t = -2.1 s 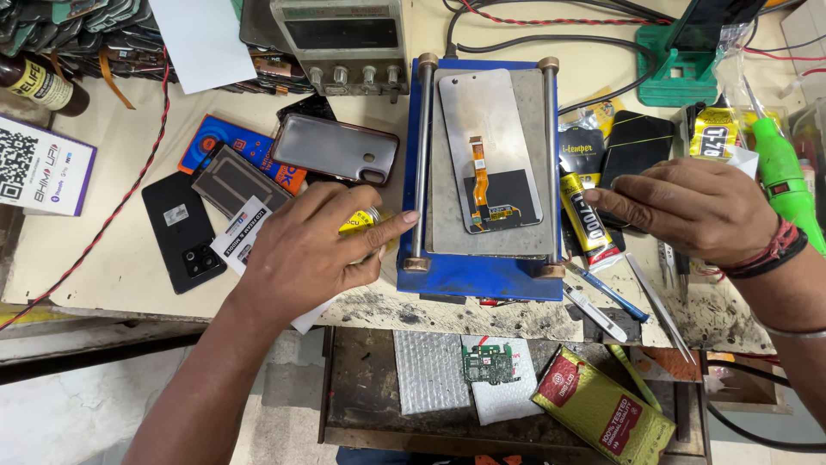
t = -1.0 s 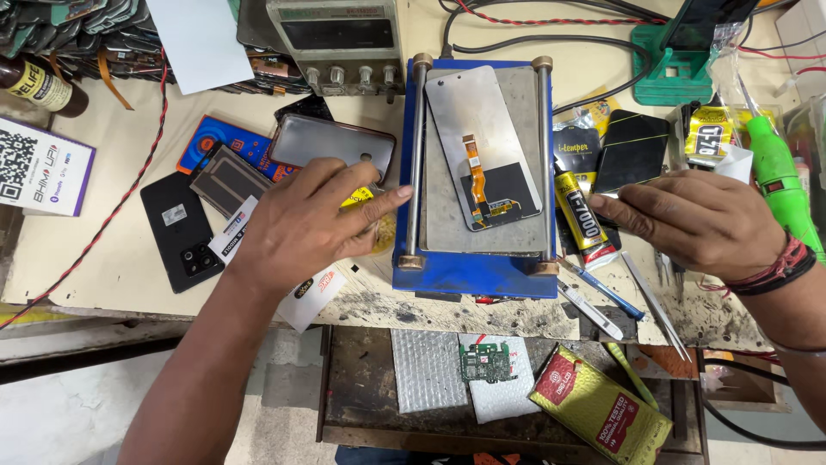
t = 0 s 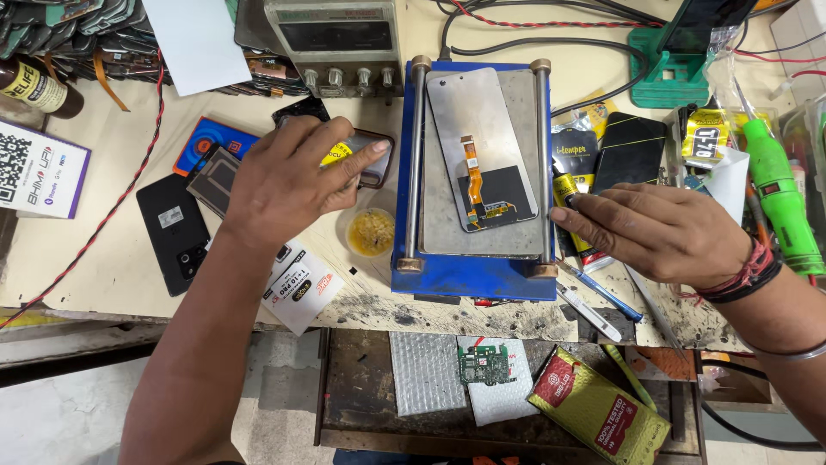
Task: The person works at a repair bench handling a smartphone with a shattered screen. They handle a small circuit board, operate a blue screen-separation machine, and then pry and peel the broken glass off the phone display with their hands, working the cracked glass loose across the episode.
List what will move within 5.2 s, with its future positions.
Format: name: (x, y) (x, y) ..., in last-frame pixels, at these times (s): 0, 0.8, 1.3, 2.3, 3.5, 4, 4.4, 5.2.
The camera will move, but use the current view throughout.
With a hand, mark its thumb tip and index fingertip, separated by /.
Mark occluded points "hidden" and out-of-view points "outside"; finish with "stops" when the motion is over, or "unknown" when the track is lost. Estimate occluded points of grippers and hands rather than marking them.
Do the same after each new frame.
cracked phone display panel: (481, 150) (481, 148) (479, 148) (480, 142) (484, 185) (493, 230) (559, 404) (506, 439)
small wire spool with yellow label: (337, 156) (337, 157) (340, 159) (327, 158) (289, 238) (265, 324) outside hidden
left hand: (347, 188)/(383, 146) (351, 185)/(382, 141) (352, 179)/(384, 143) (344, 179)/(371, 144) (325, 239)/(337, 210) (327, 309)/(319, 283) outside (386, 464)/(404, 427)
right hand: (603, 220)/(555, 205) (598, 203)/(555, 189) (608, 202)/(560, 186) (598, 240)/(552, 206) (556, 265)/(572, 242) (577, 263)/(576, 262) (701, 413)/(696, 391) (532, 394)/(537, 385)

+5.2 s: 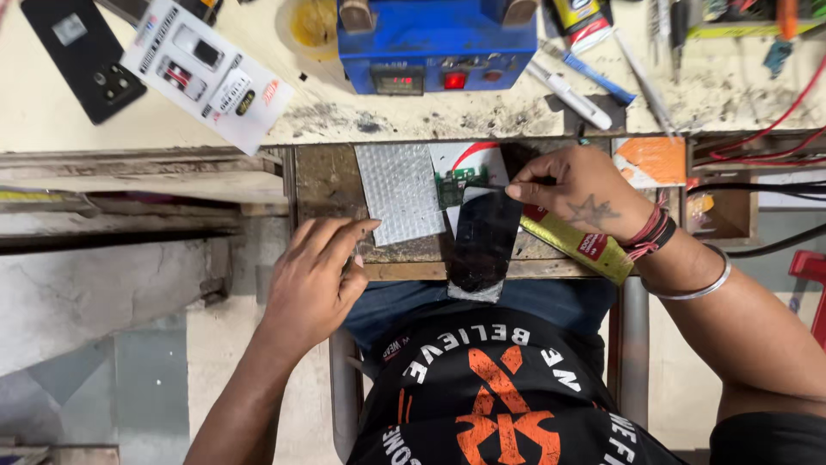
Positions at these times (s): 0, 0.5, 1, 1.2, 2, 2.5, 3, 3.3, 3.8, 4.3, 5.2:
cracked phone display panel: (485, 242) (475, 234) (476, 227) (477, 219) (468, 231) (464, 236) (469, 243) (471, 246) (472, 247) (474, 250) (478, 240)
left hand: (357, 261)/(373, 222) (364, 253)/(379, 217) (389, 272)/(403, 229) (421, 288)/(411, 233) (424, 297)/(440, 268) (419, 322)/(437, 292) (408, 324)/(423, 296) (412, 319)/(423, 292) (411, 313)/(415, 283) (403, 306)/(407, 277) (441, 311)/(422, 266)
right hand: (512, 195)/(518, 190) (499, 180)/(503, 164) (522, 203)/(494, 167) (518, 206)/(493, 163) (514, 187)/(482, 168) (512, 195)/(465, 176) (517, 198)/(481, 182) (514, 210)/(508, 190) (516, 217)/(518, 198) (520, 231)/(515, 209) (513, 222)/(514, 182)

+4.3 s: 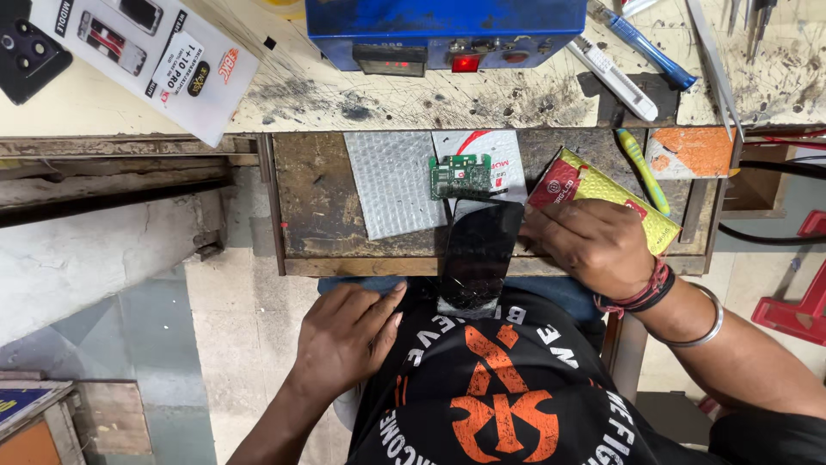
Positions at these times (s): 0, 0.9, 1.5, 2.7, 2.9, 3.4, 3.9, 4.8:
cracked phone display panel: (479, 256) (484, 245) (476, 240) (463, 257) (460, 246) (459, 240) stops
left hand: (398, 315)/(403, 286) (440, 317)/(420, 272) (442, 309)/(425, 263) (393, 284)/(369, 264) (395, 296)/(380, 252) (407, 302)/(402, 253) (407, 292)/(402, 259) (409, 284)/(389, 271)
right hand: (532, 236)/(529, 214) (526, 226)/(531, 181) (526, 215)/(536, 177) (515, 228)/(509, 185) (516, 217)/(509, 179) (508, 225)/(502, 181) stops

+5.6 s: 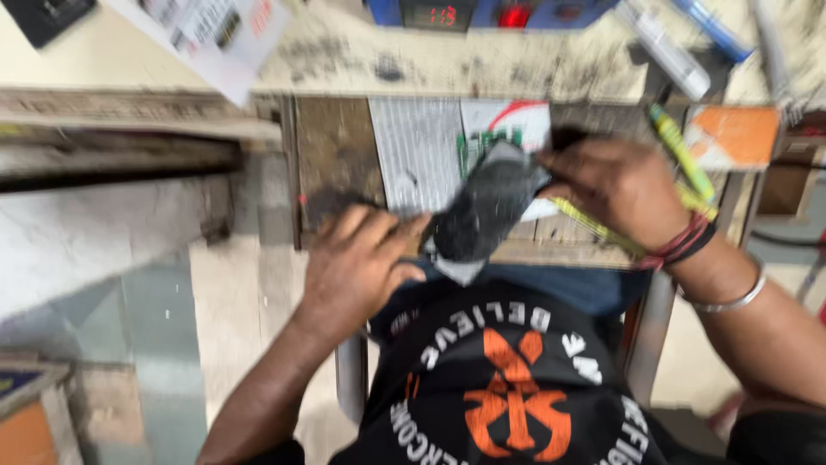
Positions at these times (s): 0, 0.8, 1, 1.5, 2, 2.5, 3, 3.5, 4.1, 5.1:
cracked phone display panel: (488, 211) (486, 225) (486, 227) (484, 230) (484, 228) (485, 227) (477, 227) (478, 227) (481, 221) (473, 227)
left hand: (421, 280)/(423, 220) (428, 285)/(427, 241) (426, 285)/(423, 242) (424, 284)/(428, 237) (429, 284)/(426, 234) (417, 272)/(420, 245) (410, 272)/(403, 259) (417, 280)/(399, 259) (416, 273)/(399, 243) (417, 284)/(402, 245)
right hand: (547, 204)/(542, 162) (550, 202)/(567, 185) (548, 205)/(573, 189) (547, 212)/(595, 200) (546, 211)/(595, 194) (546, 214)/(579, 186) (543, 205)/(547, 170) (542, 209)/(545, 172) (550, 201)/(557, 190) (542, 215)/(590, 208)

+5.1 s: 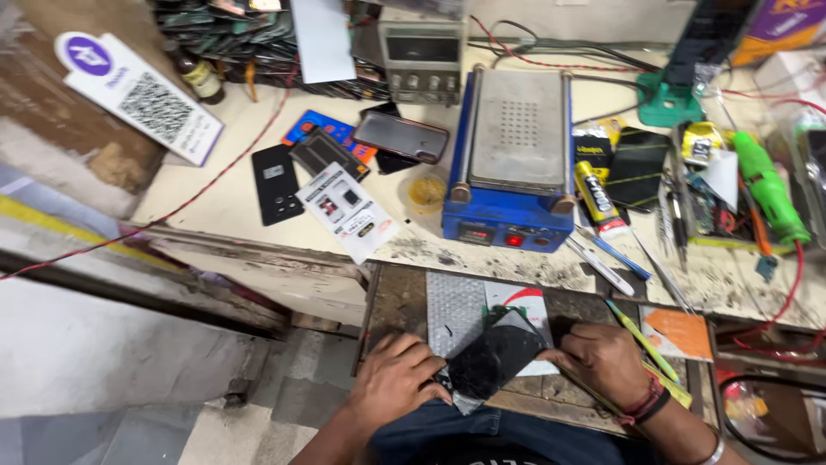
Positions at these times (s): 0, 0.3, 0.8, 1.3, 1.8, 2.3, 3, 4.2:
left hand: (447, 401)/(441, 366) (440, 402)/(441, 372) (443, 408)/(444, 368) (449, 401)/(449, 372) (448, 390)/(439, 371) (447, 394)/(431, 374) (447, 395)/(434, 369) (446, 386)/(430, 329)

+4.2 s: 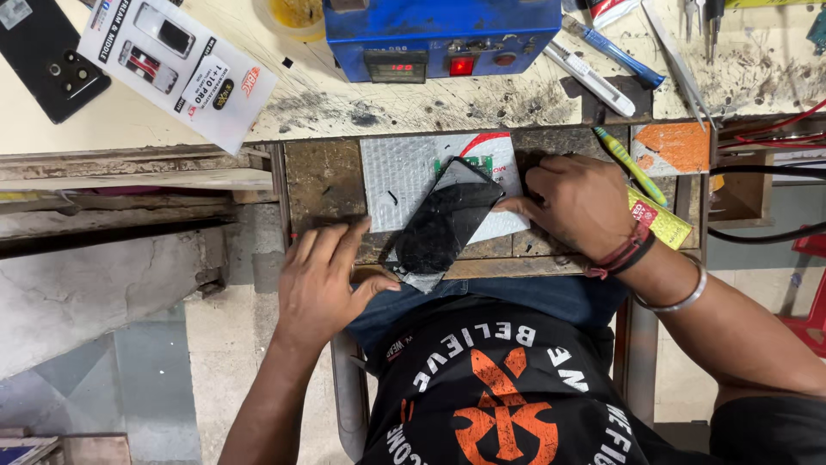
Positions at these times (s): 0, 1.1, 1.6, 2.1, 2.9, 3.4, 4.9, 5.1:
cracked phone display panel: (444, 223) (465, 203) (469, 202) (469, 203) (468, 206) (468, 207) (471, 197) (471, 197)
left hand: (399, 287)/(365, 221) (487, 223)/(450, 154) (487, 216)/(449, 161) (486, 218)/(451, 163) (483, 224)/(448, 168) (483, 226)/(449, 171) (488, 212)/(442, 159) (490, 211)/(442, 158)
right hand: (501, 211)/(546, 199) (542, 225)/(517, 183) (546, 233)/(521, 197) (550, 243)/(530, 210) (557, 280)/(536, 249) (561, 299)/(541, 271) (582, 361)/(563, 338) (589, 371)/(569, 346)

